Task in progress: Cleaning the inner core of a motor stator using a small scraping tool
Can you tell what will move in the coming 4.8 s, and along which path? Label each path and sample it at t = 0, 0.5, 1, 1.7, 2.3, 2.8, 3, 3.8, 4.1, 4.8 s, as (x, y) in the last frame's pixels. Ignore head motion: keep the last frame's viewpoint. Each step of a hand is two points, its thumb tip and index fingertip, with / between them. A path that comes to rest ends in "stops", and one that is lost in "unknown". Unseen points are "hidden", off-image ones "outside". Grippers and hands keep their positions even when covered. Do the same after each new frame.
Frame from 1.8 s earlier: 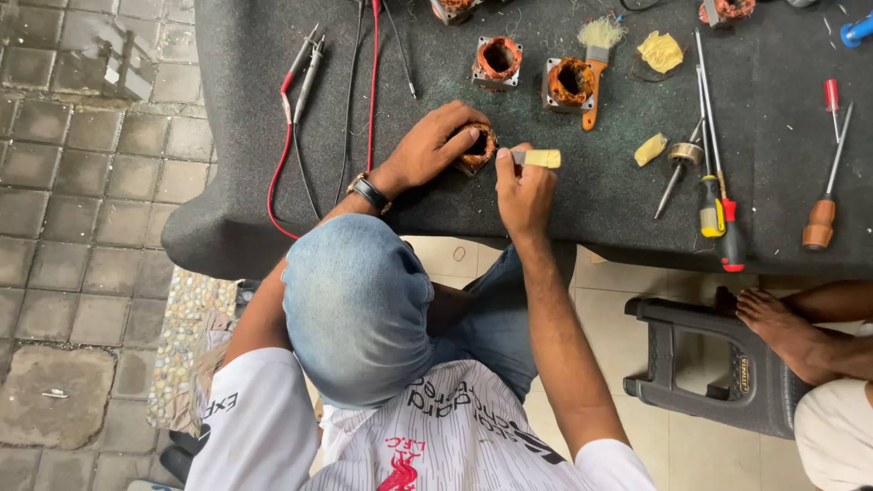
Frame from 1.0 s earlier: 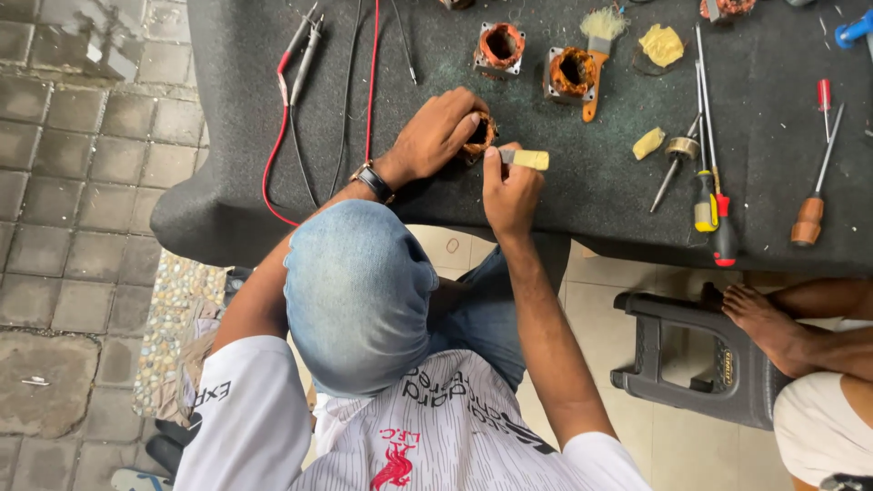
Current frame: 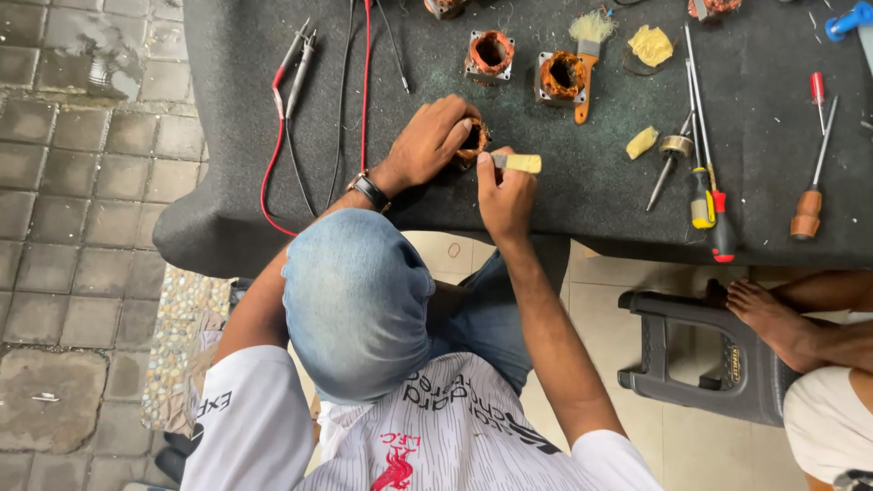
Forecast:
scraper blade with yellow taped handle: (514, 162) (511, 168) (522, 177) (541, 180) (516, 164) (512, 166) (511, 173) stops
left hand: (472, 123)/(479, 119) (474, 124)/(479, 120) (469, 119)/(482, 117) (473, 176)/(472, 123) (466, 175)/(475, 127) stops
right hand: (485, 154)/(487, 169) (481, 159)/(483, 175) (490, 168)/(486, 189) (509, 163)/(497, 177) (486, 156)/(483, 174) (483, 159)/(484, 175) stops

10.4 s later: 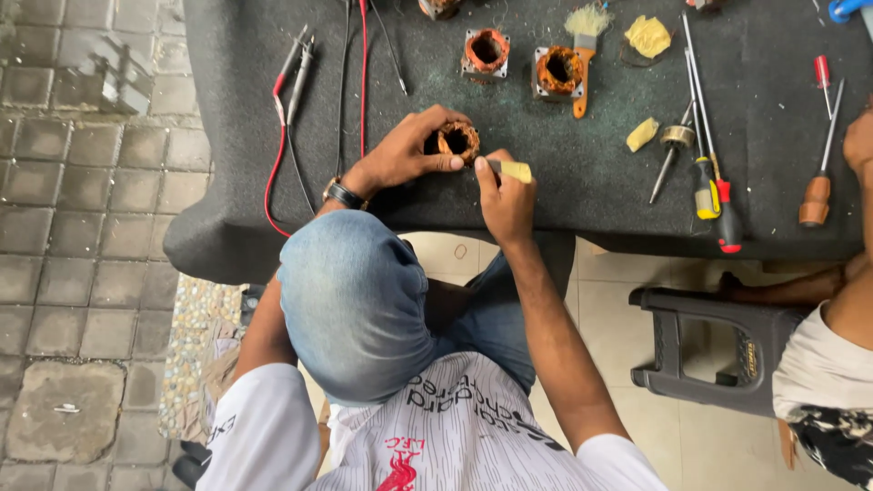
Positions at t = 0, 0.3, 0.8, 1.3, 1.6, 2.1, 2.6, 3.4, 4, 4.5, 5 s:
copper-wound motor stator: (457, 142) (457, 140) (457, 141) (449, 143) (447, 142) (451, 151) (455, 152) (447, 149) (451, 160) (450, 123) (470, 113)
scraper blade with yellow taped handle: (507, 169) (509, 169) (507, 165) (516, 168) (518, 169) (526, 171) (527, 171) (526, 172) (529, 172) (533, 172) (537, 172)
left hand: (466, 166)/(473, 119) (464, 164)/(468, 120) (464, 168)/(469, 121) (456, 167)/(461, 121) (449, 167)/(460, 124) (445, 171)/(469, 132) (460, 185)/(459, 118) (445, 176)/(462, 112) (462, 196)/(463, 115) (466, 152)/(460, 98) (469, 150)/(465, 76)
right hand: (481, 159)/(482, 173) (480, 159)/(482, 173) (482, 154)/(483, 166) (492, 153)/(491, 169) (493, 154)/(491, 170) (496, 156)/(489, 172) (501, 152)/(492, 168) (501, 155)/(492, 170) (500, 158)/(494, 171) (501, 156)/(492, 171) (508, 156)/(500, 162)

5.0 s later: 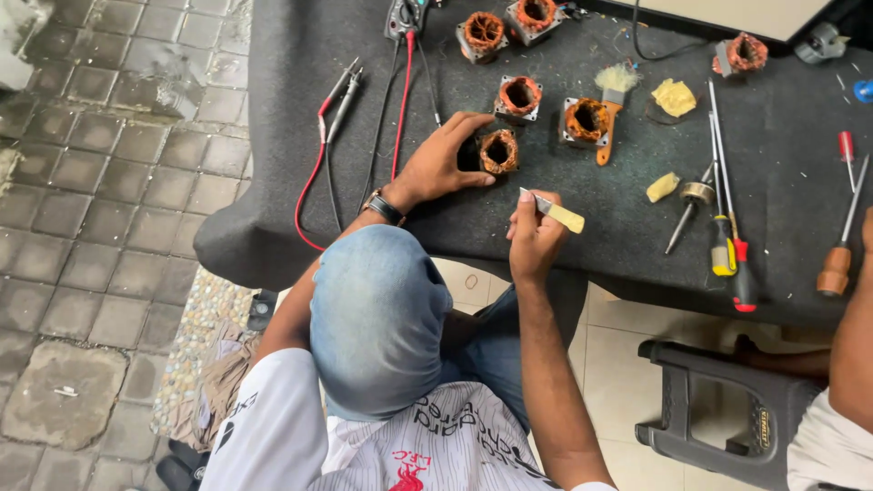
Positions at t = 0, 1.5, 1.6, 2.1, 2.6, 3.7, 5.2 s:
scraper blade with yellow taped handle: (557, 213) (568, 195) (575, 180) (549, 163) (547, 168) (545, 171) (551, 155)
left hand: (492, 186)/(496, 118) (499, 168)/(506, 125) (499, 168)/(508, 124) (504, 167)/(507, 120) (500, 169)/(507, 126) (497, 175)/(505, 132) (499, 176)/(500, 133)
right hand: (530, 195)/(522, 200) (530, 184)/(527, 191) (538, 170)/(533, 180) (526, 151)/(520, 168) (521, 156)/(523, 176) (520, 158)/(523, 172) (526, 140)/(526, 156)

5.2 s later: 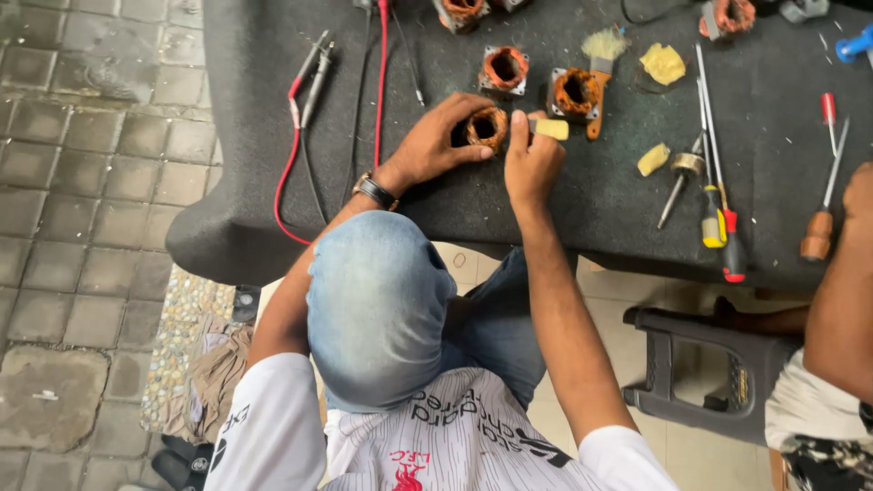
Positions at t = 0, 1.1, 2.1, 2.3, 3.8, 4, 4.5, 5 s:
scraper blade with yellow taped handle: (547, 128) hidden (566, 134) (562, 132) (536, 150) (536, 142) (540, 143) (543, 143)
left hand: (494, 154)/(494, 107) (498, 158)/(496, 106) (495, 147)/(505, 83) (498, 166)/(510, 88) (498, 158)/(508, 94) (501, 158)/(507, 95) (491, 159)/(500, 98) (491, 156)/(499, 94)
right hand: (520, 113)/(520, 130) (488, 98)/(487, 126) (542, 116)/(526, 151) (538, 115)/(522, 148) (519, 134)/(517, 146) (519, 125)/(519, 136) (522, 124)/(519, 136) (526, 123)/(520, 138)

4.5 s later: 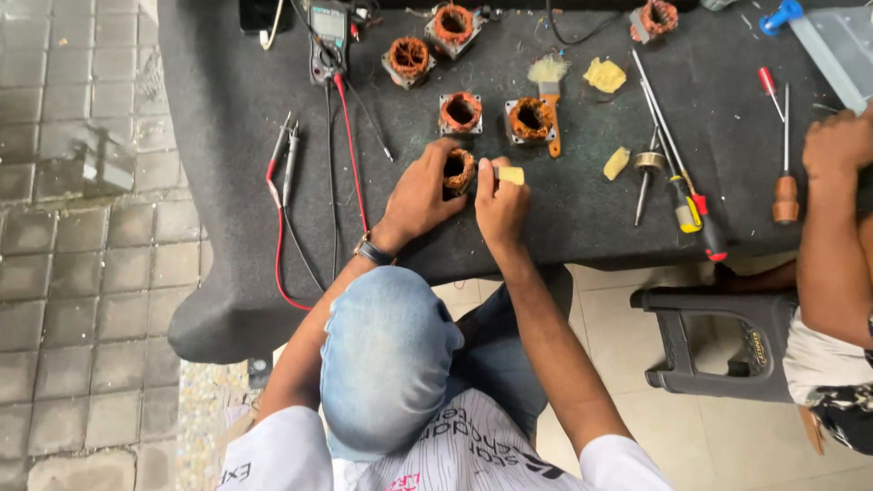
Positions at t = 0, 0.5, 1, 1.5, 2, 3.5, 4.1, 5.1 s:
right hand: (486, 162)/(487, 172) (490, 161)/(488, 174) (486, 166)/(485, 178) (483, 170)/(482, 184) (484, 170)/(480, 184) (487, 166)/(484, 179) (481, 175)/(479, 190) (486, 166)/(485, 180)

